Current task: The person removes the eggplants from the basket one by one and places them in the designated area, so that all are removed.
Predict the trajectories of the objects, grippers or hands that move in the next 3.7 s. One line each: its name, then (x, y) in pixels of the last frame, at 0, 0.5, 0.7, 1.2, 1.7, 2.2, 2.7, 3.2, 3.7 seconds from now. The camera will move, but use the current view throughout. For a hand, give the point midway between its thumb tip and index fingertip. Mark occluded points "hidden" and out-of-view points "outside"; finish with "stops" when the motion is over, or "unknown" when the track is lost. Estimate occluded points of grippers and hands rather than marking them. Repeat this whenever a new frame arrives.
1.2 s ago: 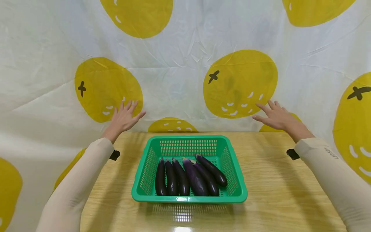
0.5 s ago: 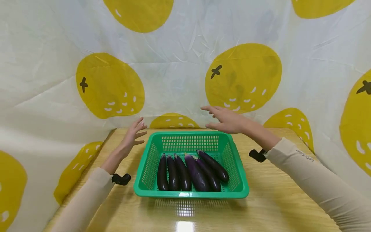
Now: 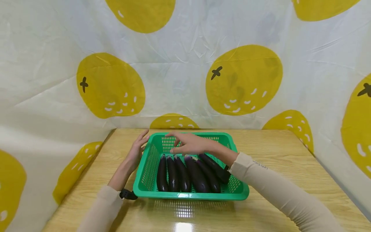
small dark purple eggplant: (162, 174) (162, 174) (162, 174) (162, 174) (160, 177) (160, 177) (167, 166) (177, 153) (192, 140)
left hand: (151, 133) (157, 137) (156, 139) (157, 140) (157, 140) (158, 140) (157, 137) stops
right hand: (170, 144) (161, 158) (158, 161) (156, 168) (157, 172) (157, 172) (164, 164) (173, 150) (191, 136)

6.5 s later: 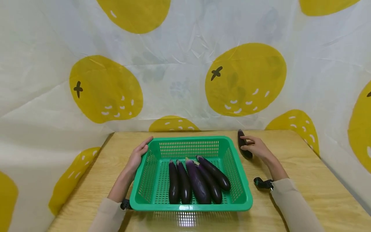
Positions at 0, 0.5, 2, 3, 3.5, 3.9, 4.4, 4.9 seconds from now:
right hand: (245, 142) (244, 142) (244, 130) (183, 137) (173, 158) (172, 168) (168, 178) (164, 186)

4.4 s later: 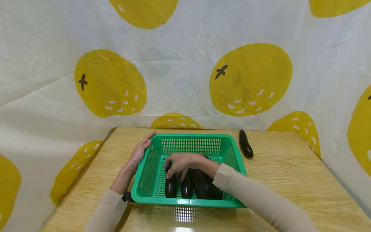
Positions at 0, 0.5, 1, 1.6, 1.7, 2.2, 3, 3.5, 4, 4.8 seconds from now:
dark purple eggplant: (170, 179) (169, 179) (171, 176) (178, 163) (180, 159) (194, 145) (228, 134) (243, 130) (252, 127) (255, 127)
right hand: (168, 174) (164, 181) (167, 176) (175, 164) (177, 160) (192, 147) (231, 136) (247, 133) (256, 131) (258, 133)

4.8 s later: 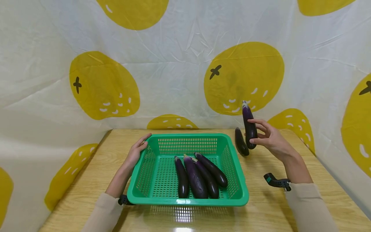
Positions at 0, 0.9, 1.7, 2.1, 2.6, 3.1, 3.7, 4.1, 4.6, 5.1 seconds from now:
dark purple eggplant: (250, 126) (253, 130) (253, 136) (252, 142) stops
right hand: (253, 131) (256, 135) (257, 140) (257, 142) (256, 142) (256, 143) (256, 142) (256, 141) (258, 134) (252, 126)

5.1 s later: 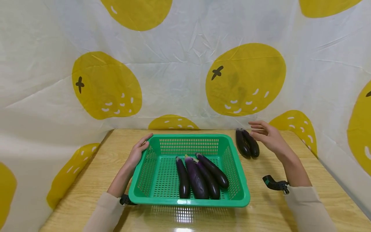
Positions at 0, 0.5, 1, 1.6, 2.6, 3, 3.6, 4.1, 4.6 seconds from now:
slender dark purple eggplant: (183, 178) (183, 178) (183, 178) (183, 178) (181, 180) (180, 181) (175, 184) (175, 184) (176, 179)
right hand: (254, 127) (236, 121) (202, 123) (181, 148) (174, 168) (174, 177) (172, 185) (172, 186) (173, 180)

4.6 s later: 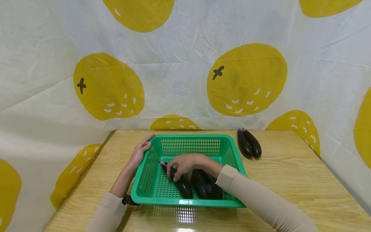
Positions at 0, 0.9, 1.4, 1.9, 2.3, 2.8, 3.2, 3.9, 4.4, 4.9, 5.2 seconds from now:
slender dark purple eggplant: (177, 179) (175, 158) (182, 148) (196, 137) (210, 132) (226, 130) (230, 131) (240, 129) (251, 127) (260, 127) (264, 128)
right hand: (174, 180) (175, 158) (182, 148) (199, 141) (214, 135) (231, 133) (236, 135) (246, 133) (255, 131) (262, 132) (266, 134)

